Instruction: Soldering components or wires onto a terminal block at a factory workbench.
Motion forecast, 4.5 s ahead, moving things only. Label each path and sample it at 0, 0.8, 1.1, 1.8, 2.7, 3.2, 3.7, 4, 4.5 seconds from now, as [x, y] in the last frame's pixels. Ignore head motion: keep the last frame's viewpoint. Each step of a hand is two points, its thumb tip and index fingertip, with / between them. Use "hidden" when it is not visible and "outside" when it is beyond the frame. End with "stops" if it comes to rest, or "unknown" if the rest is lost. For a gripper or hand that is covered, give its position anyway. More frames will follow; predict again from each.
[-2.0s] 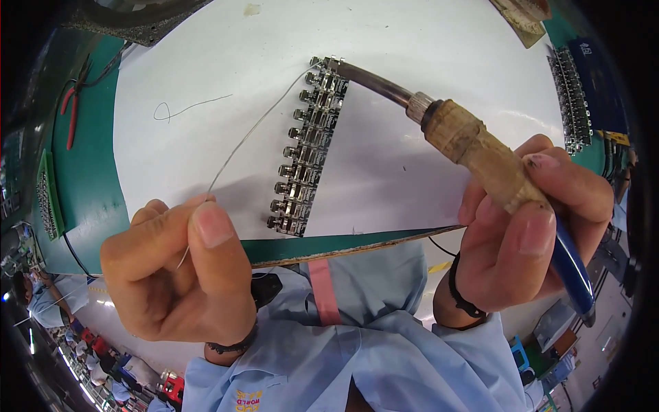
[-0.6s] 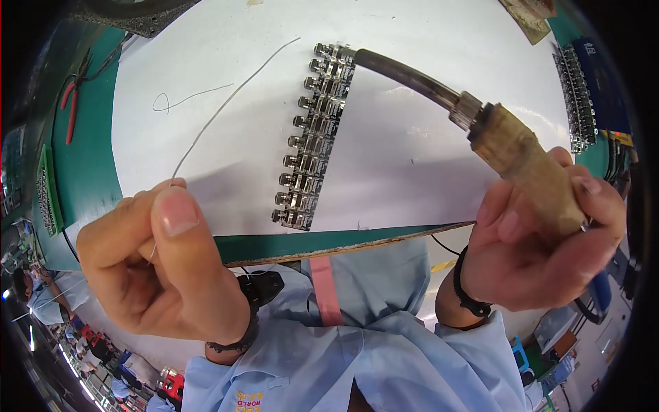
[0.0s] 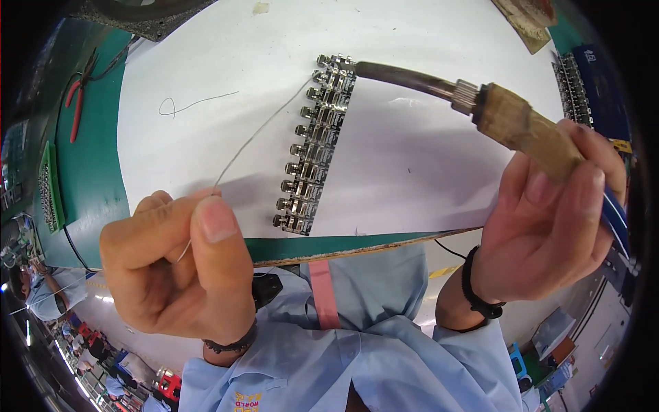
soldering iron with taped blue handle: [512, 121] [483, 100] [480, 95] [485, 155] [467, 158] [485, 169] [486, 136] [482, 131] [483, 123]
long solder wire: [237, 154] [244, 154] [228, 148] [234, 175] [244, 178] [227, 175] [240, 176] stops
left hand: [212, 194]/[183, 208] [228, 189]/[193, 201] [207, 189]/[177, 202] [217, 198]/[208, 222] [230, 196]/[219, 217] [207, 207]/[200, 232] [224, 198]/[216, 223] [224, 196]/[212, 220] [237, 191]/[223, 207]
right hand: [583, 158]/[548, 112] [571, 133]/[529, 102] [568, 131]/[527, 98] [592, 232]/[580, 160] [581, 237]/[573, 167] [569, 238]/[567, 163] [569, 196]/[561, 132] [565, 181]/[556, 124] [567, 163]/[547, 110]

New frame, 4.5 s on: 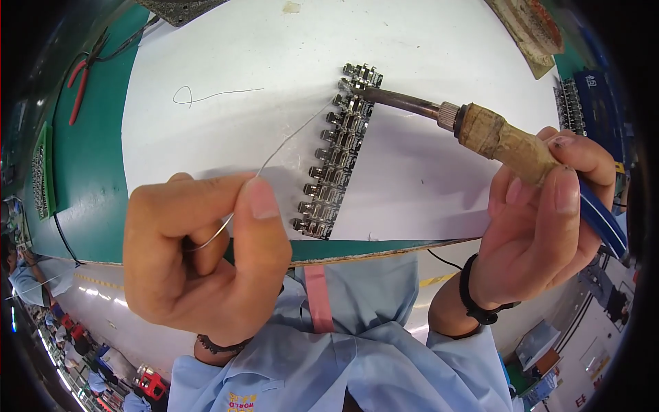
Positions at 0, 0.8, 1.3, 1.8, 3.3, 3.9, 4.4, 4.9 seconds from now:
soldering iron with taped blue handle: [491, 136] [518, 177] [482, 180] [467, 184] [491, 154] [490, 159] stops
long solder wire: [261, 171] [252, 183] [264, 172] [269, 167] [270, 173] [257, 170] [266, 172] [259, 173]
left hand: [258, 186]/[240, 202] [247, 197]/[226, 220] [256, 185]/[231, 211] [263, 177]/[241, 199] [260, 181]/[240, 202] [250, 178]/[229, 204] [261, 180]/[245, 203] [256, 180]/[240, 198]
right hand: [566, 175]/[549, 127] [589, 241]/[593, 200] [583, 252]/[590, 202] [579, 261]/[586, 202] [571, 203]/[561, 151] [568, 207]/[554, 160] [566, 206]/[560, 165] [570, 219]/[559, 169]

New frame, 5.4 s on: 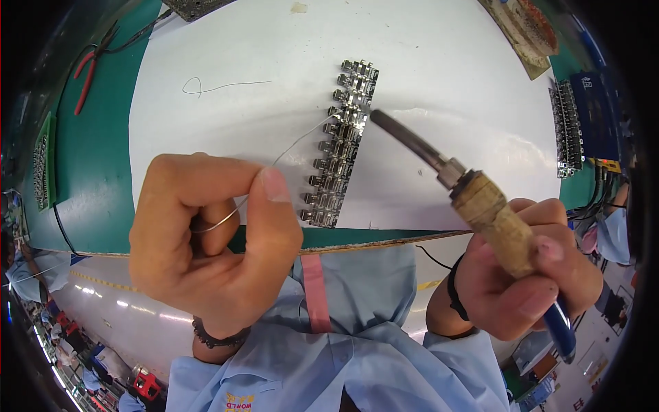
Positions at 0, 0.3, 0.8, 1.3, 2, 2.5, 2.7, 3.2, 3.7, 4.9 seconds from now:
soldering iron with taped blue handle: [482, 206] [466, 197] [459, 188] [490, 186] [479, 159] [501, 172] [496, 191] [474, 193] [456, 206] [467, 203]
long solder wire: [273, 166] [276, 163] [288, 160] [275, 166] [285, 161] [273, 162] [284, 165] [284, 168] [285, 170] [295, 167]
left hand: [265, 171]/[247, 192] [267, 169]/[250, 189] [274, 169]/[259, 185] [269, 168]/[250, 187] [277, 168]/[262, 184] [265, 169]/[249, 185] [273, 173]/[258, 189] unknown
right hand: [568, 250]/[563, 194] [565, 245]/[559, 190] [556, 253]/[553, 200] [557, 243]/[556, 194] [560, 205]/[548, 159] [581, 214]/[571, 167] [572, 240]/[567, 195] [547, 268]/[551, 214] [501, 296]/[524, 230] [537, 293]/[546, 234]

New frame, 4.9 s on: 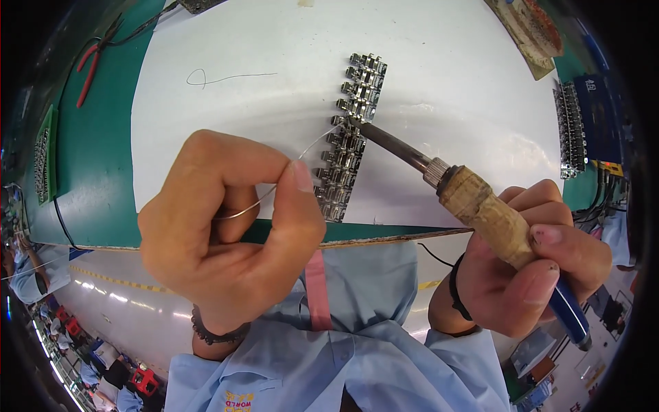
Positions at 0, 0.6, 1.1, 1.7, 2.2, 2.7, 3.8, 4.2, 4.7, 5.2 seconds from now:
soldering iron with taped blue handle: [474, 202] [461, 199] [481, 208] [483, 175] [475, 172] [497, 189] [462, 210] [461, 209] [476, 200] [467, 194]
long solder wire: [297, 161] [299, 155] [286, 155] [297, 156] [303, 151] [260, 120] [307, 166] [275, 155] [292, 160] [307, 164]
left hand: [285, 165]/[269, 181] [292, 157]/[280, 173] [282, 160]/[265, 176] [289, 159]/[275, 179] [292, 156]/[281, 171] [246, 137]/[234, 155] [298, 171]/[275, 196] [271, 164]/[246, 191] unknown
right hand: [542, 295]/[552, 235] [507, 303]/[532, 231] [536, 296]/[547, 234] [559, 230]/[556, 185] [551, 223]/[549, 183] [566, 248]/[570, 202] [509, 293]/[527, 238] [513, 286]/[528, 236] [545, 258]/[549, 215] [537, 261]/[542, 218]

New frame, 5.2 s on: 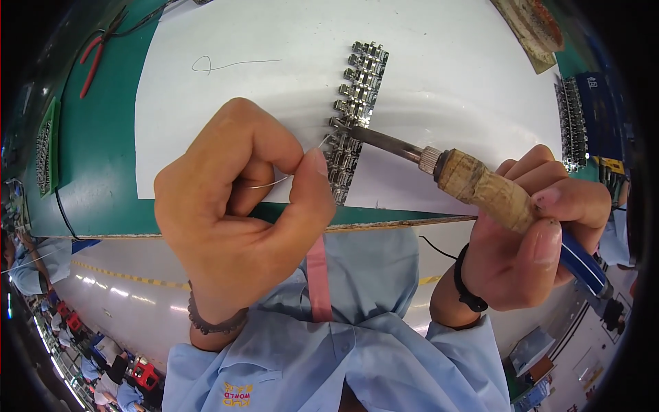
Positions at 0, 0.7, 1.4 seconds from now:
soldering iron with taped blue handle: [472, 181] [493, 177] [476, 175]
long solder wire: [314, 149] [211, 128] [245, 132]
left hand: [304, 160]/[281, 173] [200, 133]/[190, 143] [219, 153]/[198, 152]
right hand: [541, 248]/[546, 206] [566, 223]/[560, 191] [556, 217]/[549, 186]

